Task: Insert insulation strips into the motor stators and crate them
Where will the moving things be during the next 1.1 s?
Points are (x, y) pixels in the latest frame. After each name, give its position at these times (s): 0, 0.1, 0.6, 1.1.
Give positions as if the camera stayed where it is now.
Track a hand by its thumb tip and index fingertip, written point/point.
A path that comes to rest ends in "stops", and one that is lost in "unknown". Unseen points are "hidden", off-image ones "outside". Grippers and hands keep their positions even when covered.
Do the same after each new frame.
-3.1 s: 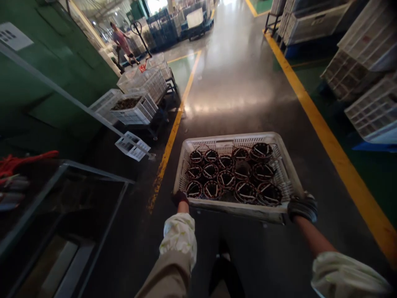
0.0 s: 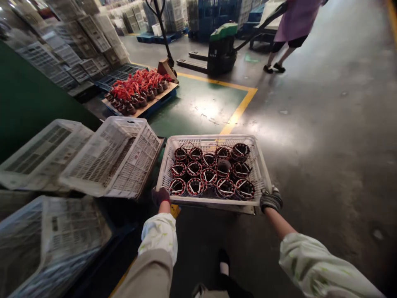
white plastic crate of motor stators: (212, 171) (211, 165) (214, 134) (215, 111)
metal trolley: (223, 209) (221, 201) (219, 161) (216, 131)
left hand: (162, 188)/(158, 188) (163, 182)/(159, 181) (172, 141)/(169, 142) (178, 120)/(175, 121)

